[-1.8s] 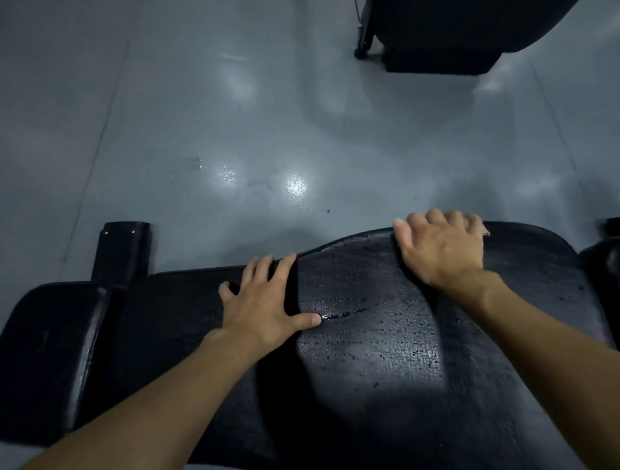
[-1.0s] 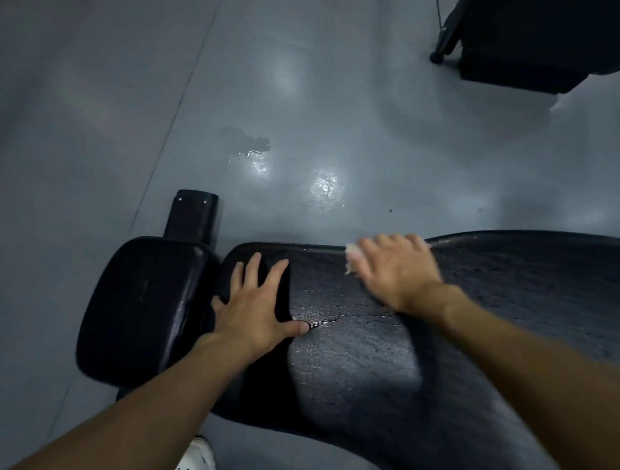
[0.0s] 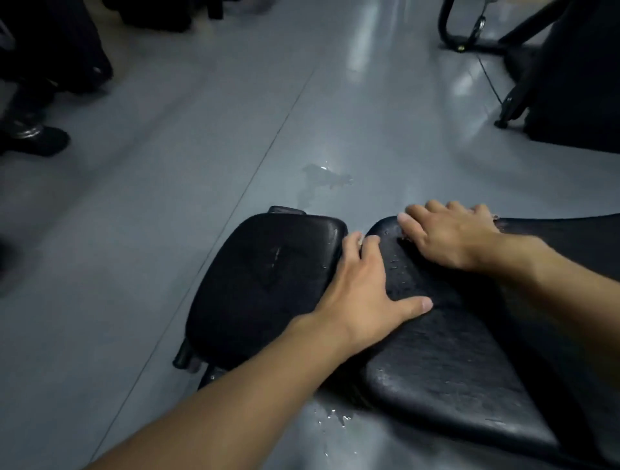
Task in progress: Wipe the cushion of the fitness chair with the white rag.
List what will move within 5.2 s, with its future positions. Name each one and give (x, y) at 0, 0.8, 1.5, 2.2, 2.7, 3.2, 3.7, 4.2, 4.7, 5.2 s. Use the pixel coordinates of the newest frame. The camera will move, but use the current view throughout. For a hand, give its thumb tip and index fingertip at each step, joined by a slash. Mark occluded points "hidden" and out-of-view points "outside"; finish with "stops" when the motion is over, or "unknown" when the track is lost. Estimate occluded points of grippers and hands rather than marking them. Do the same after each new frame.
white rag: (448, 223) (357, 293) (359, 349) (420, 396) (473, 378) (271, 324) (306, 231) (262, 352) (300, 252) (281, 279)
left hand: (432, 299)/(378, 235) (323, 326)/(326, 290) (312, 328)/(336, 299) (317, 331)/(341, 306) (303, 320)/(332, 297) (232, 293)/(253, 281) (246, 301)/(262, 277) (230, 317)/(247, 290) (231, 366)/(241, 292) (231, 367)/(235, 292)
right hand: (402, 214)/(408, 222) (324, 289)/(347, 276) (358, 412)/(362, 398) (442, 456)/(400, 413) (497, 410)/(463, 351) (257, 335)/(268, 286) (300, 231)/(315, 216) (230, 378)/(261, 298) (279, 255)/(296, 226) (254, 290)/(264, 250)

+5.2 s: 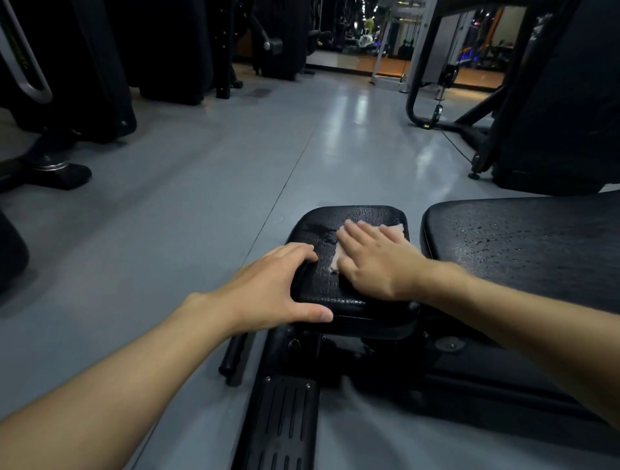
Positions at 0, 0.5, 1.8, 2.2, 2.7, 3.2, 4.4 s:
white rag: (360, 246) (350, 235) (320, 220) (305, 268) (311, 225) (326, 231) (344, 274)
left hand: (333, 316)/(323, 255) (326, 318)/(310, 255) (318, 317)/(293, 264) (315, 317)/(280, 248) (319, 319)/(283, 264) (320, 317)/(281, 259) (323, 320)/(284, 263)
right hand: (339, 254)/(338, 226) (335, 238)/(334, 218) (305, 220)/(307, 212) (289, 289)/(274, 261) (295, 230)/(292, 220) (298, 244)/(299, 222) (316, 295)/(317, 265)

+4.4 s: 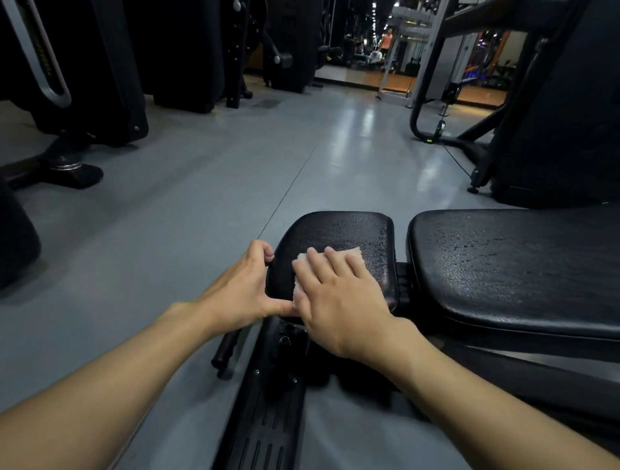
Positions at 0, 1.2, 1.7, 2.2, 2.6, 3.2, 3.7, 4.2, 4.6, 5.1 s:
white rag: (329, 271) (376, 238) (374, 229) (383, 227) (385, 232) (383, 217) (335, 217) (290, 253) (291, 252) (294, 295)
left hand: (307, 312)/(275, 260) (338, 267)/(341, 254) (332, 260)/(338, 253) (389, 205)/(398, 196) (390, 212)/(392, 214) (389, 207)/(378, 222) (339, 206)/(328, 223) (291, 247)/(305, 254) (291, 248)/(305, 250) (300, 313)/(286, 260)
right hand: (301, 288)/(306, 263) (360, 243)/(387, 237) (351, 239)/(386, 222) (402, 218)/(407, 206) (396, 226)/(406, 213) (366, 238)/(387, 205) (368, 236)/(381, 210) (348, 253)/(362, 229) (351, 251)/(362, 231) (354, 260)/(357, 249)

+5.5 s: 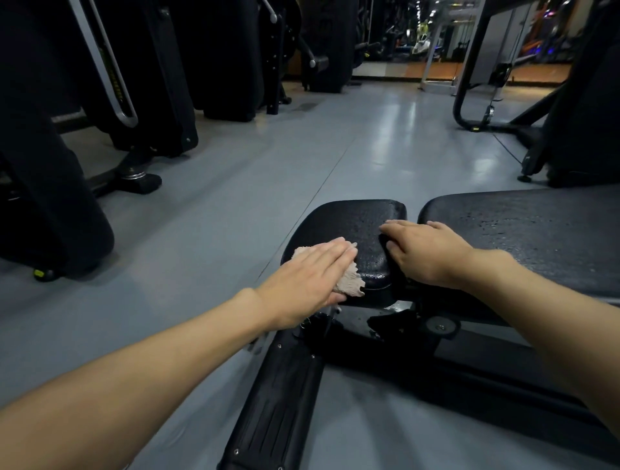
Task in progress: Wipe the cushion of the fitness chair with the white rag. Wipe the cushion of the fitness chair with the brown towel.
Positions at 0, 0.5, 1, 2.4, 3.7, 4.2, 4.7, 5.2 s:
white rag: (341, 275) (353, 280) (362, 282) (378, 209) outside hidden hidden hidden
left hand: (344, 294)/(349, 246) (336, 296)/(364, 245) (347, 304)/(373, 247) (318, 231)/(330, 213) outside unknown
right hand: (389, 238)/(381, 231) (402, 241)/(383, 221) (422, 234)/(397, 207) (363, 214)/(381, 202) unknown

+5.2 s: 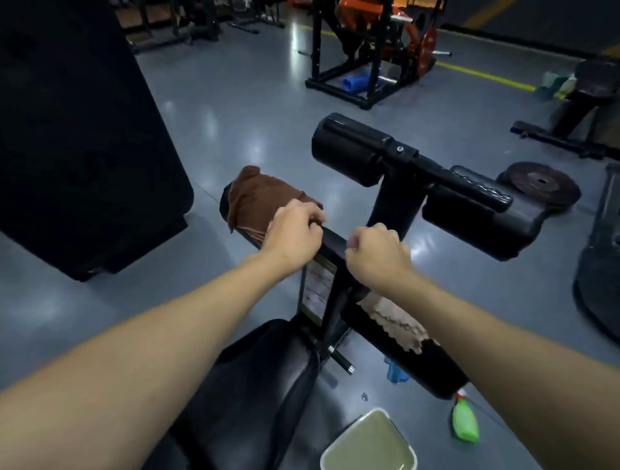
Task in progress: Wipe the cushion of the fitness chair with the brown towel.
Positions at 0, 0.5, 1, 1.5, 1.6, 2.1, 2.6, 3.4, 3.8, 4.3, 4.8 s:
brown towel: (263, 202) (262, 206) (202, 304) (232, 426) (234, 420) (248, 379) (281, 363) (291, 385) (276, 343) (283, 397) (259, 355)
left hand: (312, 224)/(325, 220) (267, 210)/(271, 215) (184, 328)/(196, 303) (203, 449)/(203, 427) (209, 448)/(202, 417) (227, 423)/(218, 414) (257, 422)/(249, 396) (259, 435)/(245, 406) (258, 439)/(245, 407) (249, 456)/(235, 420) (240, 464)/(231, 425)
right hand: (357, 248)/(351, 246) (271, 199)/(313, 195) (221, 295)/(216, 288) (238, 415)/(246, 377) (222, 429)/(219, 395) (224, 402)/(225, 377) (257, 375)/(253, 347) (270, 409)/(270, 369) (247, 366)/(247, 341) (265, 420)/(258, 389) (231, 381)/(231, 357)

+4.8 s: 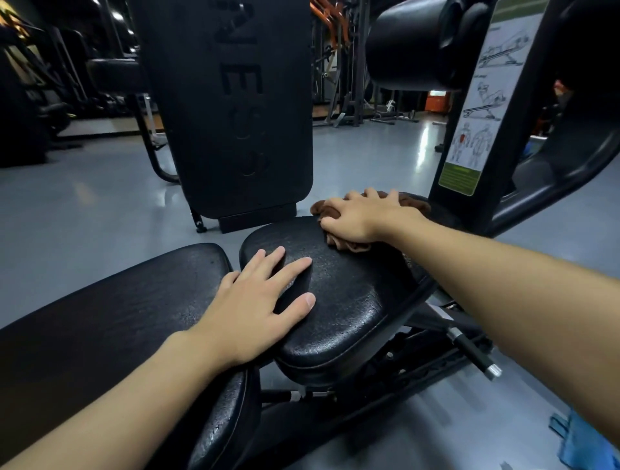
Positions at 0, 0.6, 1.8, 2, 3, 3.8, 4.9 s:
brown towel: (366, 219) (367, 269) (335, 283) (304, 248) (280, 256) (308, 264) (344, 316)
left hand: (310, 296)/(310, 254) (293, 289)/(289, 260) (256, 294)/(251, 275) (253, 295)/(251, 273) (223, 293)/(227, 266) (236, 295)/(244, 278) (255, 291)/(261, 267)
right hand: (324, 218)/(328, 210) (336, 277)/(330, 236) (292, 287)/(285, 256) (265, 249)/(262, 234) (241, 266)/(241, 247) (266, 274)/(263, 257) (338, 312)/(335, 282)

